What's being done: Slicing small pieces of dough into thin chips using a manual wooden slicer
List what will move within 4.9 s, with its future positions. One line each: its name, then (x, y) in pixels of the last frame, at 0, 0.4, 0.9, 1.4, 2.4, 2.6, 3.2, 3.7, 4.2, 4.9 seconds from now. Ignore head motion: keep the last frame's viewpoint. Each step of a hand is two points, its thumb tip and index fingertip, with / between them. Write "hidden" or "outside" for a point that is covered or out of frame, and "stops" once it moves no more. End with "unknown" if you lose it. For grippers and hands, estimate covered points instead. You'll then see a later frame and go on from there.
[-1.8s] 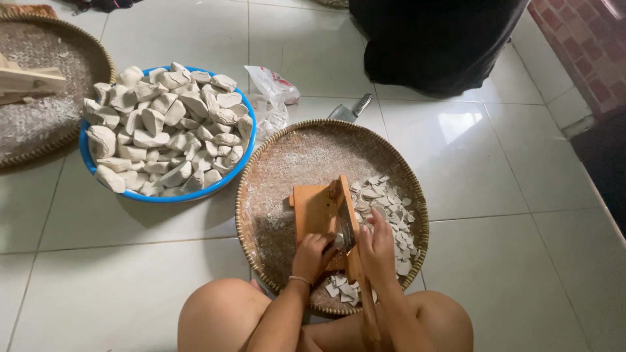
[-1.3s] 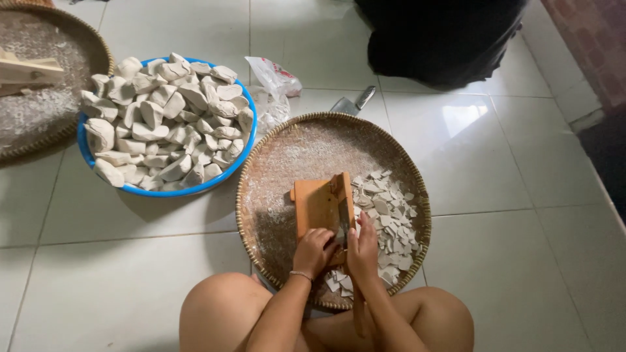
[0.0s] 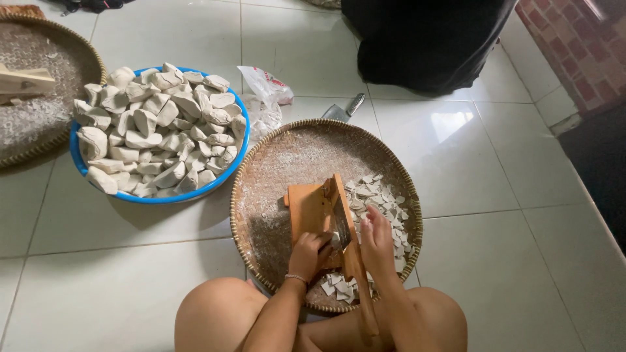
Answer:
right hand: (360, 222)/(364, 206) (349, 218)/(362, 201) (358, 251)/(368, 237) (362, 282)/(367, 263) (350, 216)/(359, 196) (351, 225)/(358, 207) (353, 286)/(360, 271) (364, 277)/(367, 260) (349, 218)/(356, 200) (348, 231)/(358, 212)

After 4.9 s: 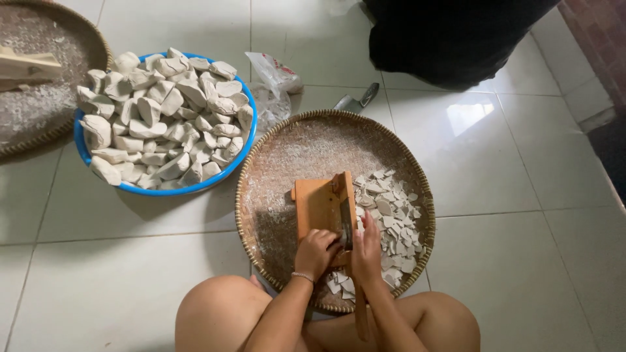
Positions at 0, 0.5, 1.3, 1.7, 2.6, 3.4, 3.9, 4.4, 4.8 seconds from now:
right hand: (357, 233)/(367, 212) (362, 286)/(369, 269) (387, 252)/(392, 232) (360, 223)/(371, 205) (362, 256)/(371, 242) (375, 285)/(379, 265) (378, 239)/(384, 220) (356, 218)/(367, 202) (360, 225)/(367, 207)

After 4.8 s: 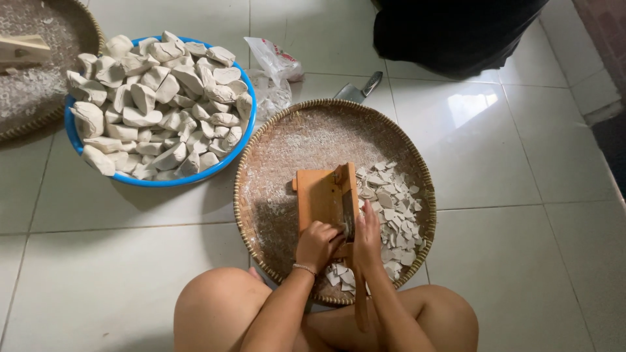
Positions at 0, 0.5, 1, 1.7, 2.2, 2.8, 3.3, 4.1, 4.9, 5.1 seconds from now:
left hand: (345, 238)/(335, 240) (340, 234)/(337, 234) (344, 237)/(345, 227) (346, 237)/(344, 222) (347, 237)/(341, 228) (345, 236)/(340, 232) (346, 236)/(342, 220) (339, 232)/(335, 226) (346, 236)/(334, 231) (345, 235)/(333, 232)
right hand: (360, 217)/(368, 199) (363, 275)/(359, 262) (371, 274)/(364, 261) (359, 213)/(365, 196) (359, 216)/(367, 197) (363, 270)/(374, 255) (368, 278)/(371, 258) (368, 278)/(368, 259) (363, 219)/(372, 202) (364, 219)/(371, 203)

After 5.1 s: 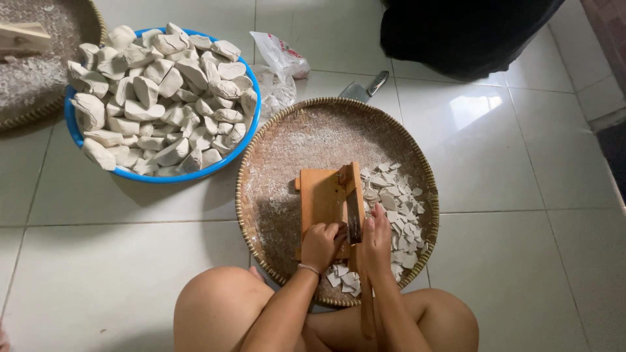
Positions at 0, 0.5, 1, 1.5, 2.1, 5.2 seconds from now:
oblong pale dough chunk: (99, 154) (99, 154) (99, 154) (99, 154) (99, 154) (293, 237)
left hand: (347, 236)/(335, 232) (343, 235)/(339, 224) (350, 232)/(343, 220) (371, 229)/(378, 223) (324, 262)/(328, 250) (285, 235)/(298, 224)
right hand: (368, 221)/(375, 204) (363, 221)/(370, 206) (367, 228)/(372, 210) (422, 296)/(410, 278) (382, 279)/(378, 265) (471, 332)/(478, 320)

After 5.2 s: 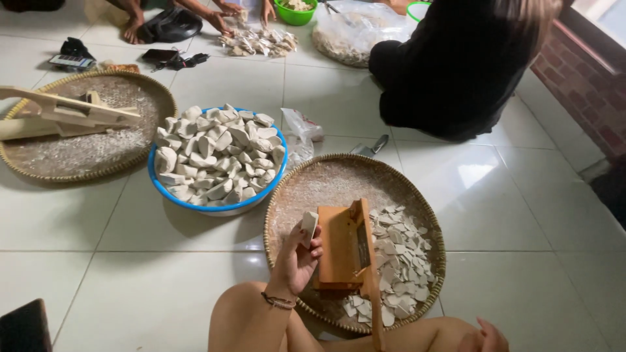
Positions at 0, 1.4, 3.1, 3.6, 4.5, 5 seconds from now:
wooden lever slicer: (354, 246) (348, 243) (345, 238) stops
oblong pale dough chunk: (309, 228) (333, 245) (342, 255) stops
left hand: (303, 228)/(313, 222) (333, 253)/(332, 239) (340, 264)/(337, 246) (338, 260)/(341, 246) (339, 256)/(340, 247) (347, 258)/(346, 248)
right hand: (474, 331)/(480, 320) (366, 296)/(362, 292) outside/(302, 349) (370, 298)/(370, 293) (384, 268)/(382, 262) (367, 222)/(369, 212)

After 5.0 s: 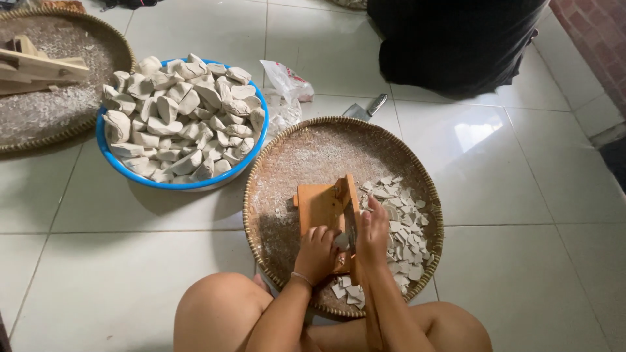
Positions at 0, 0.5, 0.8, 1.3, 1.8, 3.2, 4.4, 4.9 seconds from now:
right hand: (366, 211)/(369, 197) (372, 229)/(372, 214) (373, 288)/(374, 275) (377, 286)/(379, 266) (360, 204)/(368, 191) (372, 300)/(377, 284) (361, 225)/(365, 207) (374, 286)/(369, 276)

